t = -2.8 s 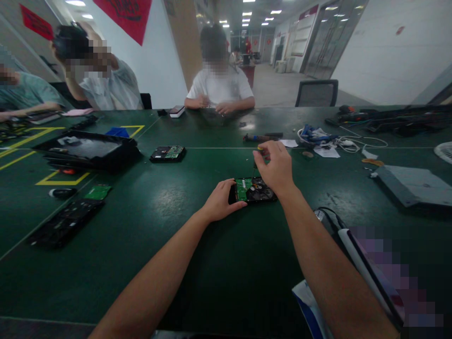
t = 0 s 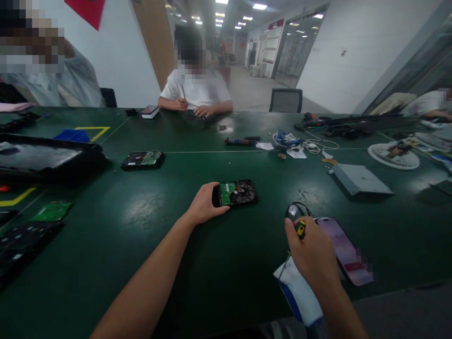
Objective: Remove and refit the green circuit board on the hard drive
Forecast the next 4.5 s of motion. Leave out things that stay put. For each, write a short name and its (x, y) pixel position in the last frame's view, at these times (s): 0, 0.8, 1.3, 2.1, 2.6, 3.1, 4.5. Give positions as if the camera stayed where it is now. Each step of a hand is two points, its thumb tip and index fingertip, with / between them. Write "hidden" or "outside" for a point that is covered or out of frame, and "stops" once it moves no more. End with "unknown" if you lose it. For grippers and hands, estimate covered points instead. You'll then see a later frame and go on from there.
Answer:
yellow and black screwdriver: (296, 240) (291, 201) (267, 207) (265, 192) (261, 191) (266, 196) (268, 198)
left hand: (227, 206)/(220, 183) (225, 207)/(220, 183) (217, 204)/(218, 178) (206, 189)/(205, 181) (203, 194)/(205, 186) (202, 196)/(204, 189) (248, 204)/(235, 189)
right hand: (288, 217)/(293, 227) (281, 183)/(280, 188) (250, 185)/(249, 187) (259, 184)/(259, 181) (254, 180)/(253, 180) (259, 176)/(258, 179) (253, 180)/(256, 181)

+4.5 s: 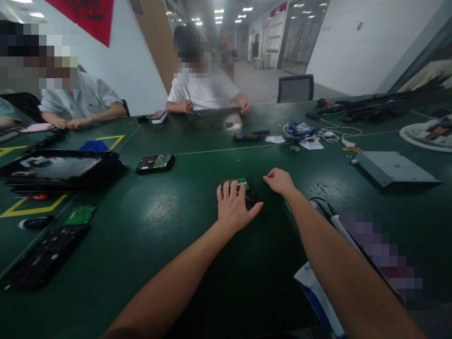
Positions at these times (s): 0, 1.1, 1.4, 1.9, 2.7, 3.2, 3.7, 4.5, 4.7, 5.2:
yellow and black screwdriver: (282, 195) (279, 195) (279, 194) (282, 198) (270, 206) (268, 210) (266, 211) (260, 192) (267, 176) (263, 175)
left hand: (261, 203)/(247, 187) (239, 212)/(240, 192) (229, 220)/(238, 199) (239, 213)/(234, 186) (240, 207)/(238, 191) stops
right hand: (265, 177)/(269, 178) (268, 178)/(268, 178) (267, 179)/(269, 179) (269, 178)/(269, 180) (249, 191)/(252, 188) (245, 198)/(246, 195) (245, 199)/(247, 196) (262, 182)/(265, 172) (264, 175)/(273, 162) (261, 179)/(267, 158)

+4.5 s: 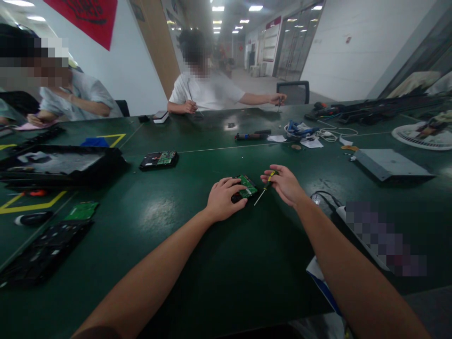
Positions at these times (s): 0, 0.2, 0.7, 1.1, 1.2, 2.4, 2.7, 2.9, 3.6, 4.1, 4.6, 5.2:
yellow and black screwdriver: (267, 186) (275, 168) (271, 168) (270, 168) (271, 168) (266, 172) stops
right hand: (269, 175)/(272, 166) (272, 167)/(281, 154) (269, 171)/(275, 150) (268, 172)/(276, 150) (269, 171)/(278, 150) (262, 175)/(277, 154) (261, 175)/(276, 153) (261, 175)/(276, 153) (261, 173)/(276, 152) (259, 174)/(273, 152) (259, 174)/(267, 154) (260, 174)/(269, 153)

